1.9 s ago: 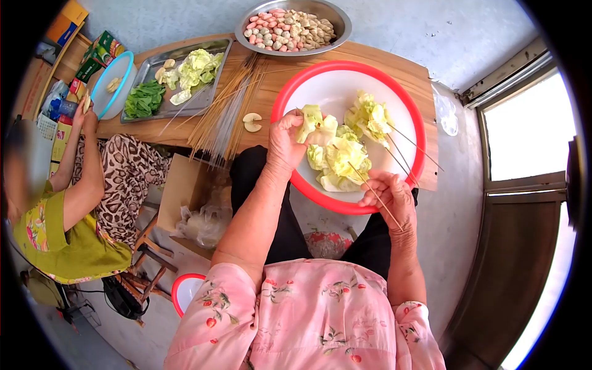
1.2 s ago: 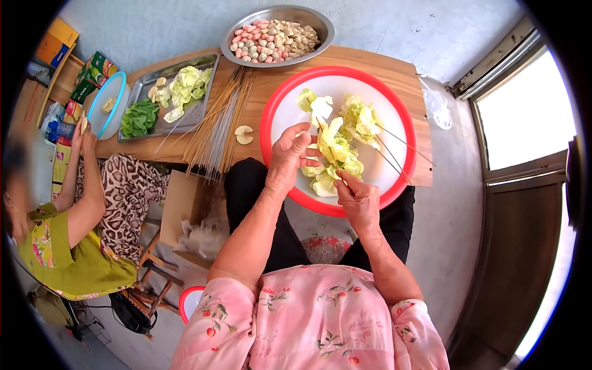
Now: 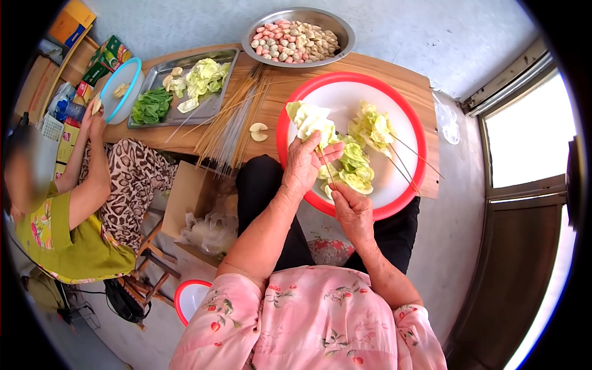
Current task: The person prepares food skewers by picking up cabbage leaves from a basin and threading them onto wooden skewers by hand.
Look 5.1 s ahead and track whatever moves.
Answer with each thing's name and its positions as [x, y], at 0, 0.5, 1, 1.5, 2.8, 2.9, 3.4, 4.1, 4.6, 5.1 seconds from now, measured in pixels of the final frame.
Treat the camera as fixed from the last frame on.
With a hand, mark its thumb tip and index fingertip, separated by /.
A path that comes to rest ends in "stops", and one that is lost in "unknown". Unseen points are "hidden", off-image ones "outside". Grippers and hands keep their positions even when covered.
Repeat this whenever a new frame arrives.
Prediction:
white basin with red rim: [352, 146] [352, 146] [352, 146] [352, 146] [352, 146] [352, 144] [365, 126] stops
wooden skewer with cabbage leaves: [325, 160] [325, 162] [338, 166] [404, 143] [410, 113] stops
small cabbage leaf: [297, 112] [296, 111] [311, 112] hidden hidden hidden hidden hidden hidden hidden
left hand: [318, 131]/[324, 123] [318, 129]/[323, 120] [335, 136]/[332, 128] [335, 139]/[328, 133] [325, 136]/[325, 133] [326, 136]/[326, 132] [340, 135]/[340, 130] [244, 104]/[246, 106] [242, 150]/[238, 150] [236, 145]/[231, 146]
right hand: [334, 193]/[331, 188] [337, 199]/[333, 191] [352, 202]/[350, 196] [416, 167]/[416, 164] [348, 226]/[347, 204] [350, 222]/[349, 201] [371, 200]/[375, 184] [347, 154]/[346, 140] [341, 155]/[341, 144] [345, 152]/[345, 141]

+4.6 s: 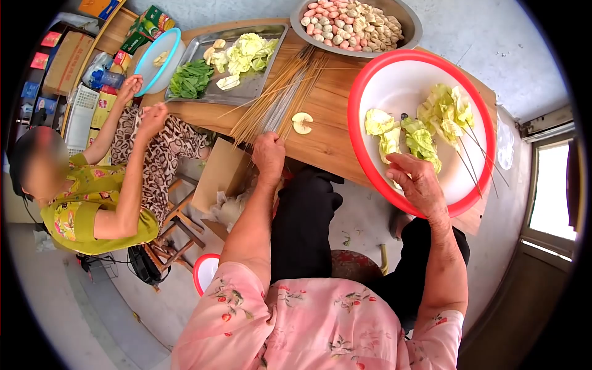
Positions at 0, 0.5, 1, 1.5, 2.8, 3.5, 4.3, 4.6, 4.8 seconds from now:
wooden skewer: hidden hidden hidden hidden [493, 158] [479, 148] [466, 135] [462, 130] [458, 127]
pale yellow cabbage leaf: [378, 121] [378, 121] [378, 121] [378, 121] [387, 121] [387, 104] [394, 88] stops
left hand: [281, 139]/[276, 138] [275, 133]/[270, 133] [277, 135]/[273, 137] [271, 138]/[269, 138] [385, 116]/[389, 112] [394, 91]/[394, 91] [393, 71]/[392, 69] [389, 63]/[395, 67] [387, 66]/[394, 68]
right hand: [388, 174]/[391, 159] [393, 171]/[396, 157] [388, 177]/[390, 163] [388, 177]/[391, 164] [488, 126]/[477, 126] [476, 124]/[459, 126] [465, 115]/[449, 117] stops

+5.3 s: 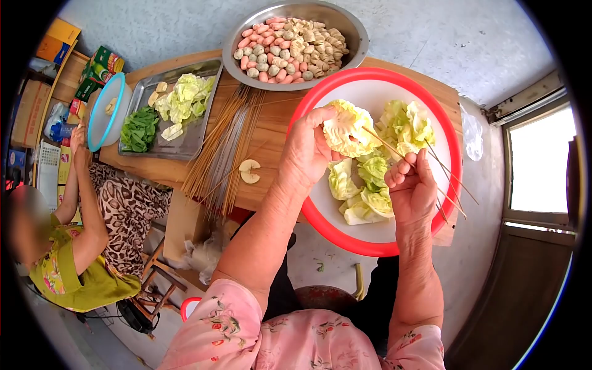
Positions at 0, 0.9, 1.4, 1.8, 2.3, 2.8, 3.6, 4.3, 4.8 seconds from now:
wooden skewer: [409, 164] [411, 163] [422, 165] [428, 169] [434, 170] [424, 172] [415, 162] [410, 158] [408, 157]
pale yellow cabbage leaf: [350, 129] [376, 147] [391, 143] [398, 146] [404, 143] [391, 150] [387, 145] [387, 145] [392, 147]
pale green cabbage leaf: [341, 179] [341, 179] [341, 179] [343, 178] [346, 128] [335, 105] [345, 112] [349, 117] [352, 119]
left hand: [331, 110]/[346, 111] [361, 130]/[364, 131] [344, 163]/[338, 153] [338, 170]/[341, 164] [346, 128]/[339, 118] [334, 110]/[331, 102] [333, 111]/[342, 107] [334, 113]/[347, 108] [335, 113]/[353, 109]
right hand: [426, 151]/[411, 159] [428, 151]/[409, 158] [438, 153]/[421, 157] [438, 154]/[421, 157] [445, 155]/[425, 157] [434, 155]/[413, 161] [433, 153]/[415, 159] stops

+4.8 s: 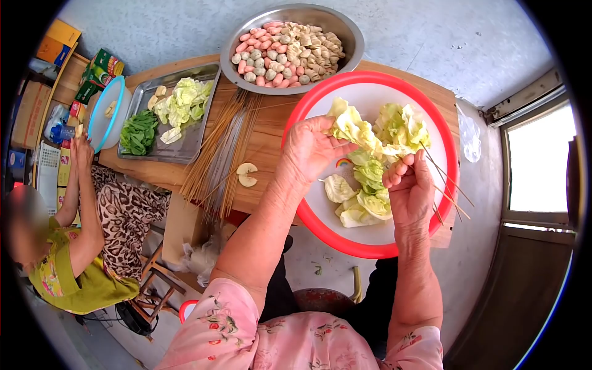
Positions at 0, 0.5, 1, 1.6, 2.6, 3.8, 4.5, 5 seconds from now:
wooden skewer: [402, 160] [400, 160] [393, 150] [398, 151] [406, 143] [409, 152] [414, 136] [416, 122]
pale yellow cabbage leaf: [387, 151] [385, 150] [368, 136] [378, 143] [386, 141] [390, 150] [380, 136] [384, 127]
pale green cabbage leaf: [348, 123] [348, 122] [329, 114] [340, 119] [359, 116] [365, 139] [352, 129] [357, 123]
left hand: [330, 118]/[348, 113] [333, 116]/[348, 112] [311, 108]/[322, 100] [325, 113]/[334, 107] [331, 111]/[337, 118] [322, 110]/[325, 113] [318, 108]/[322, 112] [313, 107]/[318, 110]
right hand: [426, 153]/[410, 162] [422, 151]/[405, 159] [414, 150]/[400, 146] [412, 152]/[402, 147] [440, 151]/[428, 152] [439, 157]/[428, 157] [432, 134]/[420, 133] [425, 142]/[422, 138]

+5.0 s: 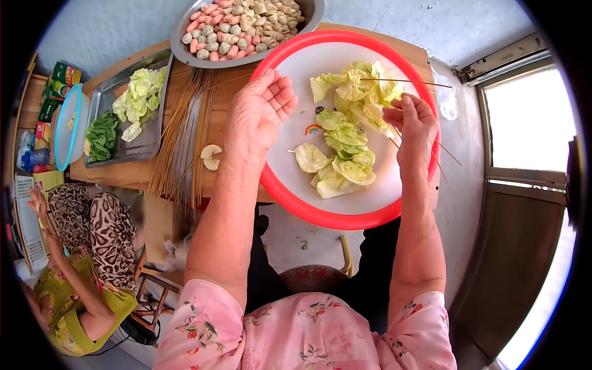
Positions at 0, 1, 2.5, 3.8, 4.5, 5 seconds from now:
wooden skewer: hidden hidden hidden [427, 138] [425, 168] [423, 164]
large green cabbage leaf: [343, 135] [305, 135] [288, 146] [307, 144] [345, 96] [341, 97]
left hand: [270, 72]/[276, 75] [252, 76]/[252, 74] [181, 176]/[181, 173] [302, 143]/[291, 145] [333, 113]/[323, 82] [328, 100]/[333, 92]
right hand: [402, 99]/[398, 95] [324, 157]/[313, 129] [333, 154]/[330, 139] [386, 122]/[386, 118] [382, 114]/[373, 107] [368, 107]/[363, 104]

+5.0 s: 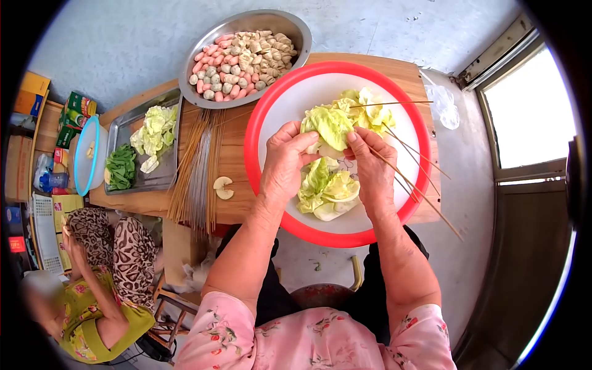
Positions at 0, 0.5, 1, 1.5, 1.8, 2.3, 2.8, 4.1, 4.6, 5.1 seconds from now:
wooden skewer: [407, 180] [357, 187] [356, 194] [354, 193] [395, 169] [388, 170] [380, 163] [359, 153] [354, 151] [344, 144]
large green cabbage leaf: [327, 128] [324, 126] [319, 132] [308, 129] [294, 120] [297, 119] [302, 120] [312, 124] [308, 127] [305, 123]
left hand: [313, 133]/[318, 126] [307, 129]/[314, 120] [300, 124]/[316, 122] [301, 127]/[304, 117] [288, 122]/[287, 109] [279, 117]/[286, 108] [282, 118]/[290, 113] [289, 122]/[307, 117] [285, 125]/[304, 118] [281, 123]/[299, 117]
right hand: [350, 135]/[347, 132] [340, 144]/[345, 128] [340, 158]/[333, 145] [332, 161]/[329, 146] [365, 141]/[352, 138] [354, 141]/[341, 143] [352, 139]/[339, 139] [363, 134]/[346, 139] [357, 136]/[339, 135] [351, 139]/[337, 136]

